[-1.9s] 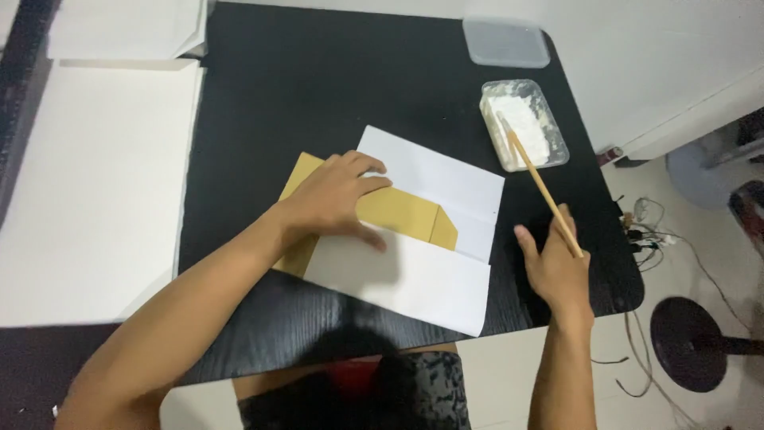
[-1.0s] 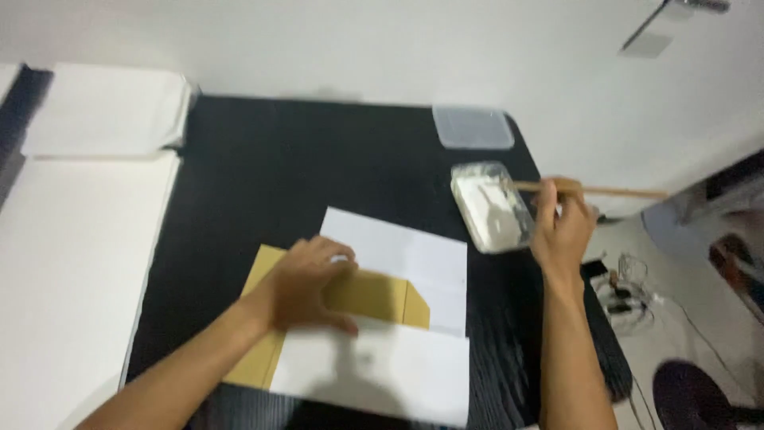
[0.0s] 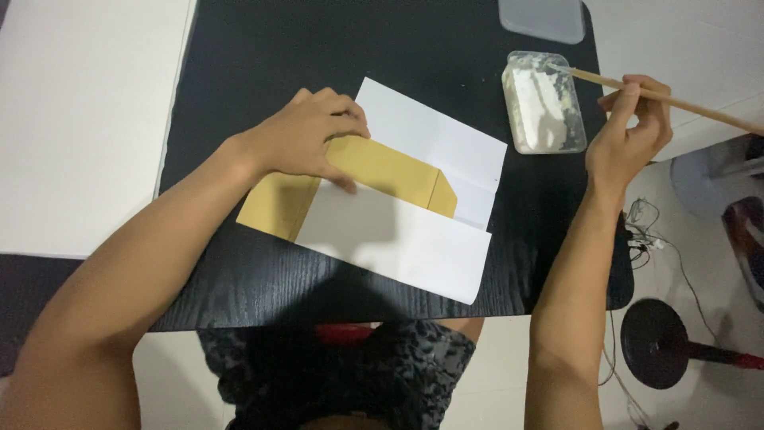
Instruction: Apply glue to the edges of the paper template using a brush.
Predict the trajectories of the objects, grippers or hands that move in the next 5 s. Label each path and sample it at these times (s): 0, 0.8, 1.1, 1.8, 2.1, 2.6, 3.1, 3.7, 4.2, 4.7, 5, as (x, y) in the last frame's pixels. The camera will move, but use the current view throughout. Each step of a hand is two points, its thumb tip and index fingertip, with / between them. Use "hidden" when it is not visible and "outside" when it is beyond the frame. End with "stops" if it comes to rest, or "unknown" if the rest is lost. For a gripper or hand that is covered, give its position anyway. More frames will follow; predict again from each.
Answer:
wooden-handled glue brush: (654, 96) (658, 103) (632, 101) (637, 98) (628, 100) (635, 102) (620, 102) (638, 104) (646, 98) (646, 102) (658, 107)
right hand: (638, 85)/(620, 84) (638, 91)/(621, 94) (613, 96)/(602, 92) (618, 86)/(603, 88) (608, 93)/(596, 93) (616, 91)/(605, 89) (601, 94)/(590, 93) (614, 97)/(606, 94) (626, 92)/(615, 93) (626, 94)/(614, 95) (631, 92)/(626, 99)

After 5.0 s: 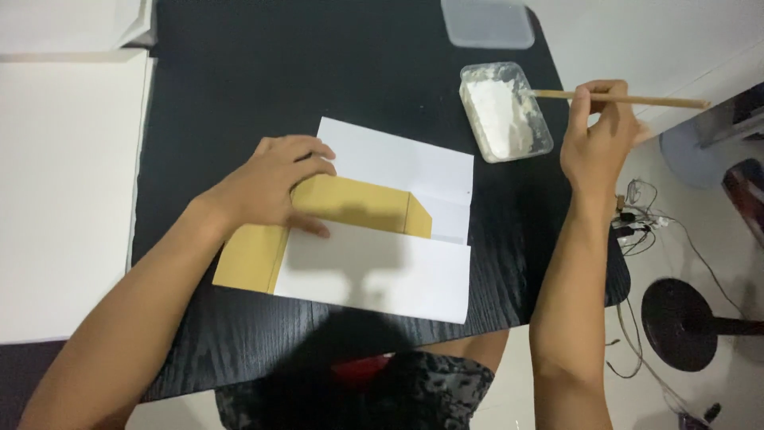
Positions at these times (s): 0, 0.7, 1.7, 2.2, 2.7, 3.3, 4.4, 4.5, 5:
wooden-handled glue brush: (612, 98) (606, 100) (639, 101) (610, 105) (604, 105) (600, 104) (595, 101) (588, 100) (574, 100)
right hand: (583, 88)/(581, 94) (579, 92)/(574, 96) (609, 95)/(594, 108) (580, 96)/(575, 105) (576, 97)/(568, 107) (573, 96)/(568, 96) (574, 94)/(564, 94) (564, 92)/(557, 90) (552, 94)/(546, 95)

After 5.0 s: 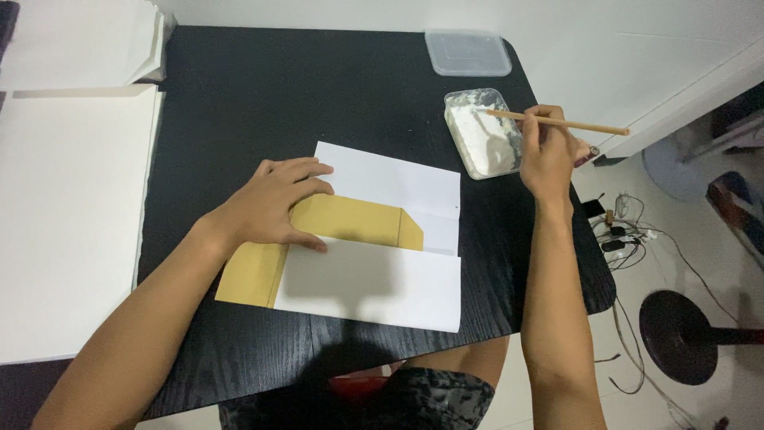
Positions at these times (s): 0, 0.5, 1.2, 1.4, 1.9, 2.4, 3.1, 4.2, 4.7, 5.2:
wooden-handled glue brush: (553, 121) (558, 119) (596, 115) (602, 114) (594, 111) (610, 124) (615, 127) (431, 144) (426, 149) (435, 150)
right hand: (533, 115)/(527, 116) (536, 111)/(531, 113) (571, 111)/(563, 114) (577, 112)/(567, 119) (573, 106)/(558, 123) (592, 108)/(575, 120) (598, 108)/(570, 118) (403, 138)/(401, 142) (399, 142)/(397, 142) (409, 142)/(406, 144)

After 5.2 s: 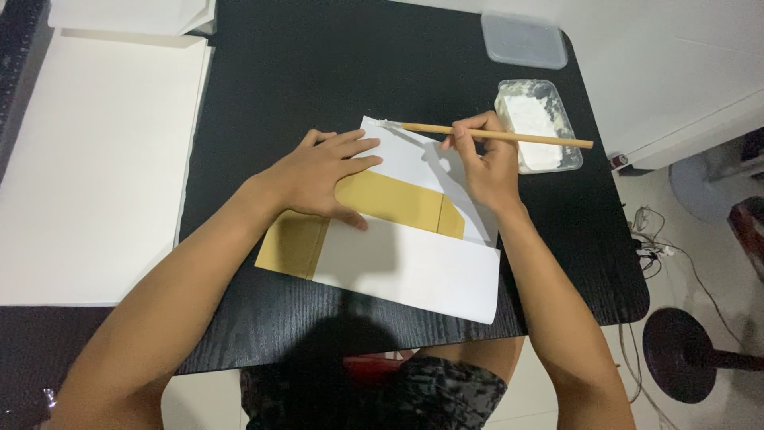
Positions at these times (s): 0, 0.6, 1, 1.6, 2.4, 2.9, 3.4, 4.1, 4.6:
wooden-handled glue brush: (485, 134) (502, 132) (513, 133) (525, 133) (537, 135) (544, 136) (556, 139) (565, 152) (579, 157)
right hand: (459, 122)/(454, 125) (473, 122)/(469, 125) (480, 128)/(474, 126) (489, 132)/(479, 131) (504, 139)/(497, 135) (509, 139)/(501, 132) (522, 141)/(514, 135) (529, 151)/(520, 145) (538, 159)/(529, 150)

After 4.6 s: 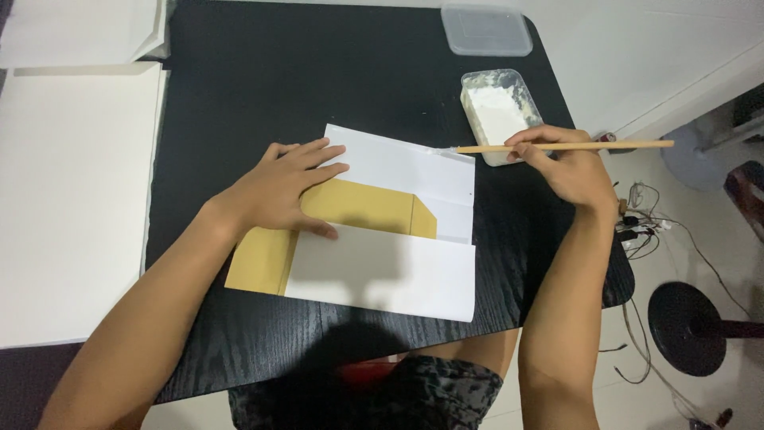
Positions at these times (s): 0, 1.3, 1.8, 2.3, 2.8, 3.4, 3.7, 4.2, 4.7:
wooden-handled glue brush: (554, 147) (581, 157) (622, 124) (593, 128) (570, 134) (574, 144) (587, 141) (622, 117) (616, 115)
left hand: (347, 242)/(346, 168) (343, 241)/(352, 177) (337, 235)/(351, 180) (335, 234)/(348, 180) (339, 241)/(346, 181) (338, 238)/(344, 178) (336, 240)/(343, 179) (331, 234)/(345, 177) (340, 240)/(345, 178)
right hand: (514, 152)/(504, 145) (537, 157)/(527, 149) (577, 123)/(561, 127) (557, 126)/(549, 132) (533, 134)/(528, 132) (532, 148)/(526, 143) (545, 146)/(539, 139) (597, 110)/(583, 110) (586, 114)/(575, 109)

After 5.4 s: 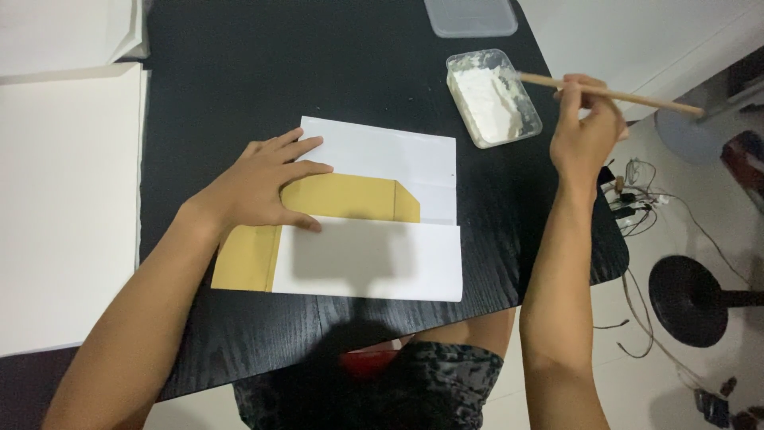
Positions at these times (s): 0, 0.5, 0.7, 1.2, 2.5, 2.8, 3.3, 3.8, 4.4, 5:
wooden-handled glue brush: (602, 92) (490, 97) (455, 91) (403, 91) (416, 99) (424, 98) (436, 101) (444, 104) (455, 114) (466, 116)
right hand: (572, 84)/(562, 82) (465, 94)/(450, 95) (429, 92)/(418, 92) (381, 92)/(372, 95) (391, 102)/(382, 102) (396, 102)/(387, 105) (406, 108)/(396, 108) (409, 110)/(400, 110) (420, 118)/(411, 120) (443, 126)/(427, 118)

